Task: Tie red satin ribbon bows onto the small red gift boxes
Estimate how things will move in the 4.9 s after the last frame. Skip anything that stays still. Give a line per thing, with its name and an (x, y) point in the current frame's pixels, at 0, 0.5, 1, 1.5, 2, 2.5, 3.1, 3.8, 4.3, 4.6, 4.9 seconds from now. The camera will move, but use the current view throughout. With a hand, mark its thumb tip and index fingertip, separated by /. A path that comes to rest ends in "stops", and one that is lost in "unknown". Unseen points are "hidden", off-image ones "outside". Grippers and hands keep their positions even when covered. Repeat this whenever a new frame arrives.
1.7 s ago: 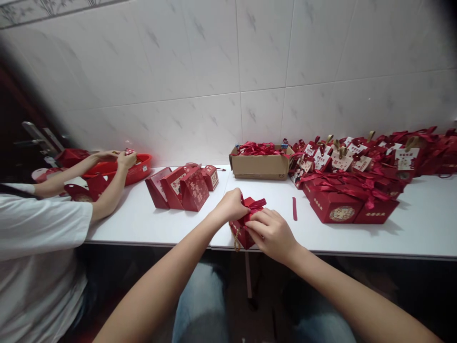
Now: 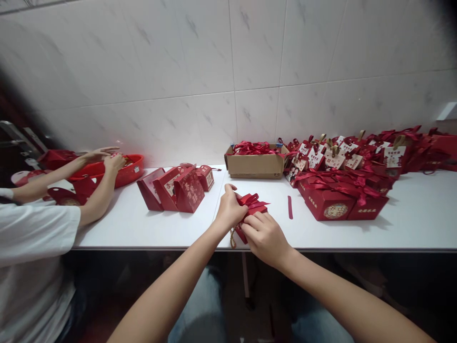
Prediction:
red hexagonal gift box with gold emblem: (242, 229) (248, 221) (251, 224) (251, 225) (248, 225) (247, 225) (256, 230) (411, 211) (400, 204) stops
red satin ribbon bow: (250, 203) (247, 201) (250, 205) (250, 207) (249, 205) (248, 208) (255, 211) (416, 194) (397, 187) stops
left hand: (245, 208)/(238, 191) (238, 194)/(235, 194) (247, 207)/(243, 200) (243, 213)/(245, 201) (247, 201)/(241, 204) (248, 207)/(239, 206) (231, 219)/(231, 213) (232, 216)/(232, 213) (229, 216)/(229, 209) (193, 194)/(181, 187) (187, 188)/(181, 186)
right hand: (246, 228)/(244, 233) (263, 203)/(258, 195) (264, 212)/(261, 209) (260, 196)/(264, 202) (258, 198)/(261, 202) (262, 198)/(263, 204) (262, 241)/(267, 207) (382, 213)/(428, 214) (282, 208)/(285, 189) (259, 209)/(267, 197) (256, 204)/(263, 189)

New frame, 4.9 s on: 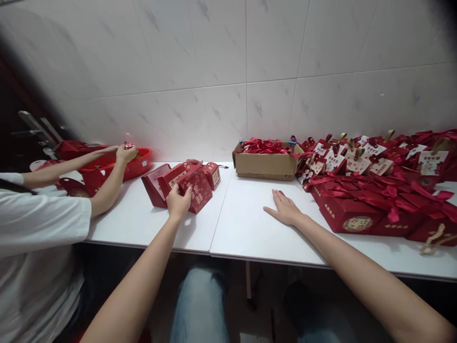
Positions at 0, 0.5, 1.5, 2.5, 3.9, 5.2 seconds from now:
flat red gift box with gold lettering: (196, 190) (261, 183) (260, 182) (252, 189) (244, 189) (244, 188)
left hand: (192, 188)/(187, 185) (256, 192)/(260, 186) (256, 189)/(260, 185) (244, 176)/(242, 181) (240, 179)/(238, 188) (240, 179)/(239, 186)
right hand: (264, 209)/(273, 192) (269, 185)/(272, 179) (276, 184)/(273, 180) (287, 175)/(295, 167) (243, 153)/(243, 154) (243, 150)/(246, 151)

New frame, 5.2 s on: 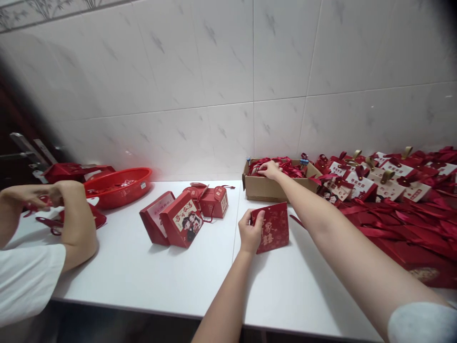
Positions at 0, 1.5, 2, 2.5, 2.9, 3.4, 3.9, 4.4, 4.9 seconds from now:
flat red gift box with gold lettering: (271, 228) (303, 248) (304, 248) (305, 247) (304, 248) (305, 248) (306, 252) stops
red handle strap: hidden (282, 269) (286, 264) (284, 265) (288, 262) (288, 265) (290, 260) (290, 256) (287, 245)
left hand: (262, 213)/(261, 221) (303, 245)/(304, 245) (300, 236)/(301, 240) (299, 234)/(296, 240) (295, 231)/(292, 222) (286, 230)/(293, 224) (292, 242)/(302, 245) (292, 242)/(303, 248) (300, 249)/(304, 250)
right hand: (256, 172)/(259, 172) (309, 245)/(305, 251) (311, 241)/(301, 246) (311, 238)/(304, 241) (311, 236)/(309, 239) (308, 239)/(307, 241) (308, 234)/(307, 235) (308, 235)/(307, 234) (311, 232)/(312, 220)

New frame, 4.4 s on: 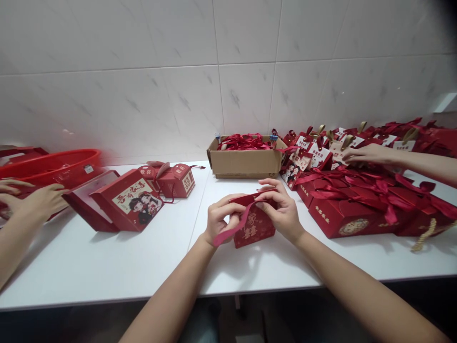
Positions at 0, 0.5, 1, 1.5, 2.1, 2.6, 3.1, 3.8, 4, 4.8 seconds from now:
flat red gift box with gold lettering: (253, 221) (253, 221) (252, 216) (251, 215) (254, 203) (257, 207) (260, 214) (264, 222) (259, 225) (263, 219)
red handle strap: (236, 226) (234, 216) (254, 238) (229, 224) (247, 188) (253, 201) (244, 223) (246, 228) (244, 222) (246, 228)
left hand: (239, 212)/(249, 216) (244, 217)/(250, 218) (261, 234)/(256, 201) (255, 217)/(254, 203) (242, 188)/(238, 163) (236, 209)/(259, 206) (251, 225)/(260, 227) (250, 227)/(267, 230) (237, 214)/(255, 209) (249, 224)/(263, 220)
right hand: (257, 203)/(256, 202) (260, 200)/(263, 189) (259, 212)/(266, 209) (258, 211)/(265, 208) (258, 215)/(261, 218) (260, 219)/(264, 222) (263, 230)/(268, 229) (266, 237)/(276, 232) (267, 236)/(278, 234) (267, 230)/(275, 229)

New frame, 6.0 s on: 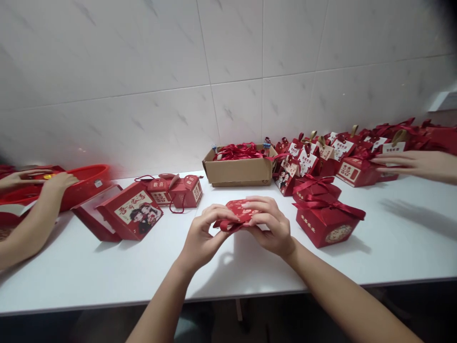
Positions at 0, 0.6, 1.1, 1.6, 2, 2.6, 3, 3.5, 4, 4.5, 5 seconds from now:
flat red gift box with gold lettering: (239, 212) (216, 226) (203, 227) (201, 229) (206, 233) (295, 218) (302, 200) (307, 185) (320, 172) (307, 173) (307, 173)
red handle strap: (228, 225) (221, 228) (218, 234) (218, 231) (219, 225) (306, 183) (319, 186) (332, 190) (333, 191) stops
left hand: (235, 227)/(237, 222) (230, 225)/(233, 225) (229, 229)/(232, 227) (227, 226)/(233, 225) (227, 224)/(229, 222) (227, 223)/(218, 208) (231, 224)/(232, 221) (233, 226)/(235, 226) (234, 227)/(237, 227) (233, 229)/(236, 230) (134, 209)/(102, 213)
right hand: (246, 224)/(249, 228) (240, 227)/(242, 227) (241, 228)/(240, 229) (240, 228)/(241, 228) (237, 226)/(246, 219) (303, 232)/(307, 217) unknown

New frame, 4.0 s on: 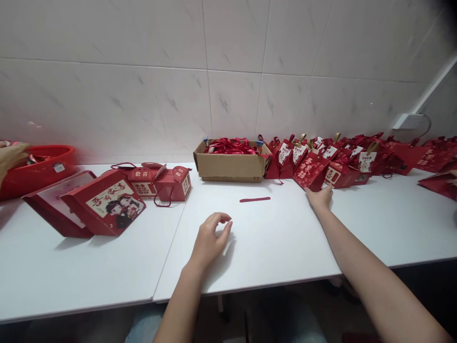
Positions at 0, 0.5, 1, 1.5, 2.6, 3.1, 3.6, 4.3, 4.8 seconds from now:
red gift box with couple illustration: (108, 204) (108, 204) (105, 209) (155, 226) (185, 224) (186, 225) (185, 224) (187, 229) (193, 225)
cardboard box of red ribbons: (231, 161) (231, 161) (231, 161) (231, 161) (235, 174) stops
left hand: (230, 223)/(232, 223) (229, 225)/(231, 226) (112, 201)/(69, 205) (150, 213)/(144, 209) (182, 217)/(177, 213) stops
right hand: (305, 187)/(330, 182) (263, 200)/(261, 193) (228, 204)/(226, 200) (230, 201)/(227, 196) (255, 173)/(260, 158) unknown

